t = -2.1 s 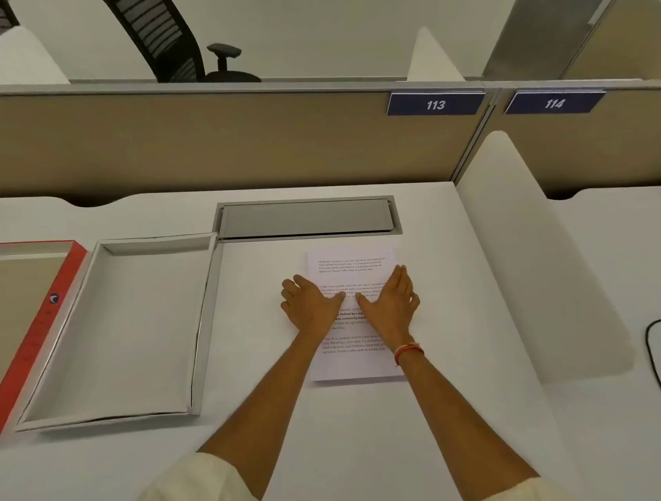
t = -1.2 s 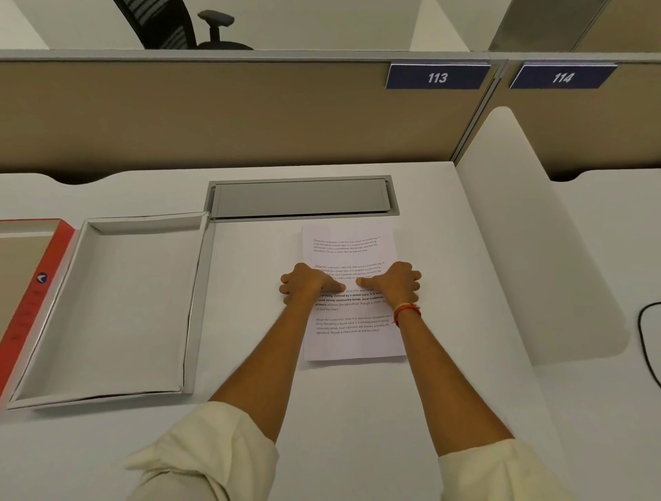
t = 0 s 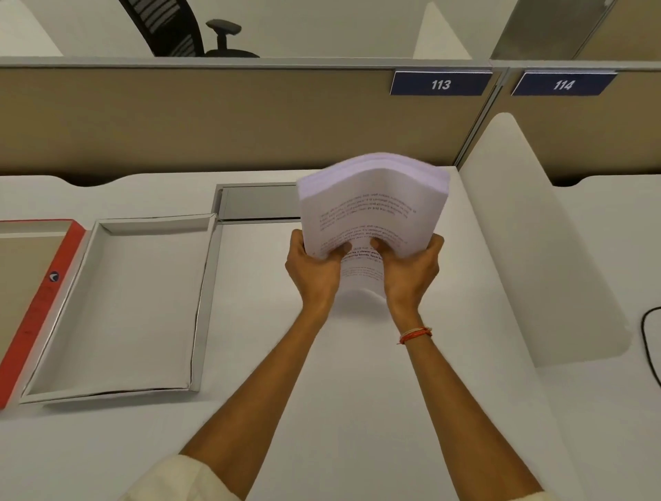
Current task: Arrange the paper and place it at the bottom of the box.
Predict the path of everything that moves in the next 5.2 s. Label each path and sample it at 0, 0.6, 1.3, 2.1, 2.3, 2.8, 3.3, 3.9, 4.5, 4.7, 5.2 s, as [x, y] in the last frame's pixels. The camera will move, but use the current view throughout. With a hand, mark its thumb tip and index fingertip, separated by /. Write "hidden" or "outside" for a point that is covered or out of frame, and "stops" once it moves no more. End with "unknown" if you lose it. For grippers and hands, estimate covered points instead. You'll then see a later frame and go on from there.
stack of printed paper: [366, 236] [368, 249] [364, 249] [349, 255] [337, 265] [256, 282] [140, 291] [120, 293] [129, 295] [131, 295] [134, 297]
left hand: [349, 239]/[320, 229] [349, 256]/[321, 238] [346, 255]/[309, 237] [338, 243]/[307, 233] [327, 252]/[299, 243] [246, 274]/[219, 264] [131, 282]/[109, 276] [111, 287]/[87, 278] [118, 288]/[100, 281] [118, 288]/[102, 281] [122, 291]/[106, 284]
right hand: [370, 239]/[415, 235] [373, 254]/[416, 244] [370, 256]/[418, 245] [356, 246]/[398, 235] [346, 253]/[386, 243] [262, 272]/[304, 258] [148, 281]/[192, 262] [126, 287]/[171, 267] [138, 286]/[174, 270] [140, 287]/[174, 271] [144, 289]/[177, 275]

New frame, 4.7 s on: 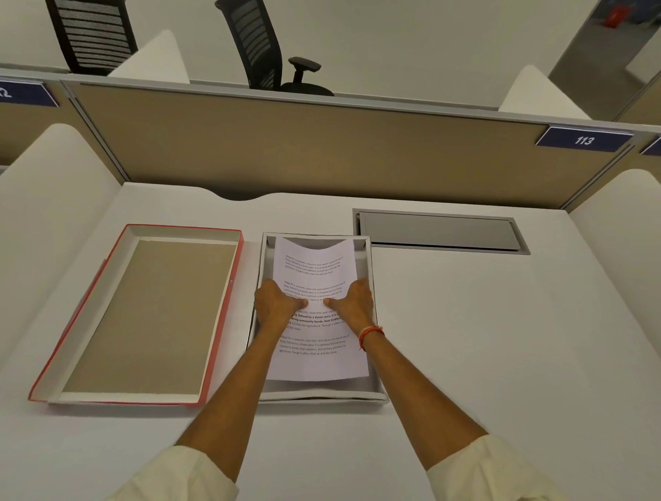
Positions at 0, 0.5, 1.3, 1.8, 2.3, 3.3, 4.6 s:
left hand: [306, 298]/[287, 291] [306, 301]/[286, 294] [308, 305]/[279, 293] [305, 305]/[277, 295] [305, 306]/[275, 293] [313, 308]/[289, 296] [323, 344]/[316, 345]
right hand: [324, 299]/[349, 286] [325, 301]/[349, 290] [327, 303]/[350, 294] [328, 308]/[354, 292] [333, 316]/[354, 295] [334, 291]/[352, 266] [323, 246]/[319, 254]

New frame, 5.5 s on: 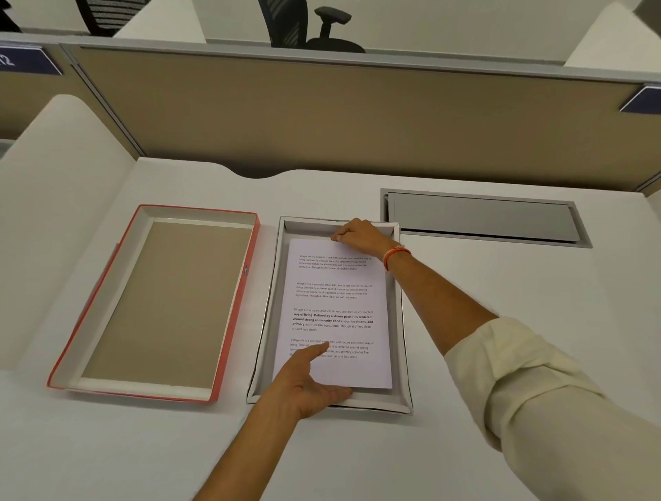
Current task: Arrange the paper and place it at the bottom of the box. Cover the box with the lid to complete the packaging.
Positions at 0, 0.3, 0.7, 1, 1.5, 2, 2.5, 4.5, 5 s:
red and gold box lid: [170, 300] [170, 300] [170, 300] [170, 300] [170, 300] [170, 300] [167, 302] [234, 288] [325, 296]
left hand: [340, 349]/[335, 347] [339, 351]/[336, 349] [334, 360]/[335, 359] [279, 324]/[294, 333] [146, 301]/[135, 285] [105, 320]/[81, 305] [78, 324]/[72, 313] [192, 279]/[226, 292] [247, 277]/[247, 254]
right hand: [338, 237]/[336, 240] [339, 236]/[336, 242] [346, 229]/[336, 231] [329, 233]/[321, 227] [238, 311]/[254, 285] [210, 350]/[237, 315] [210, 356]/[219, 324] [279, 226]/[270, 219] [405, 275]/[412, 258]

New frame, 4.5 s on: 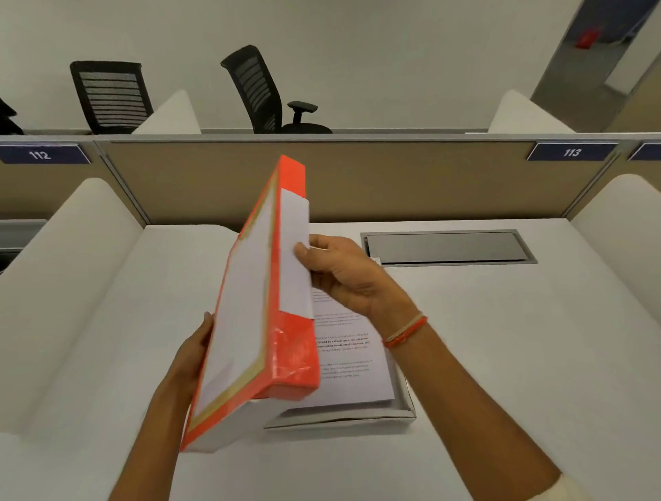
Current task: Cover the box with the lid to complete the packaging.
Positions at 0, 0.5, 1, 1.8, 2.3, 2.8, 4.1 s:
red and gold box lid: [251, 315] [327, 319] [337, 329] [335, 334] stops
left hand: [214, 311]/[241, 323] [262, 304]/[259, 287] [281, 310]/[270, 291] [279, 318]/[267, 297] [299, 314]/[276, 289] [321, 325]/[303, 299] [322, 329]/[304, 304]
right hand: [294, 248]/[285, 247] [390, 289]/[393, 277] [397, 313]/[400, 305] [392, 317]/[392, 313] [374, 317]/[394, 294] [352, 324]/[369, 297] [351, 328]/[369, 300]

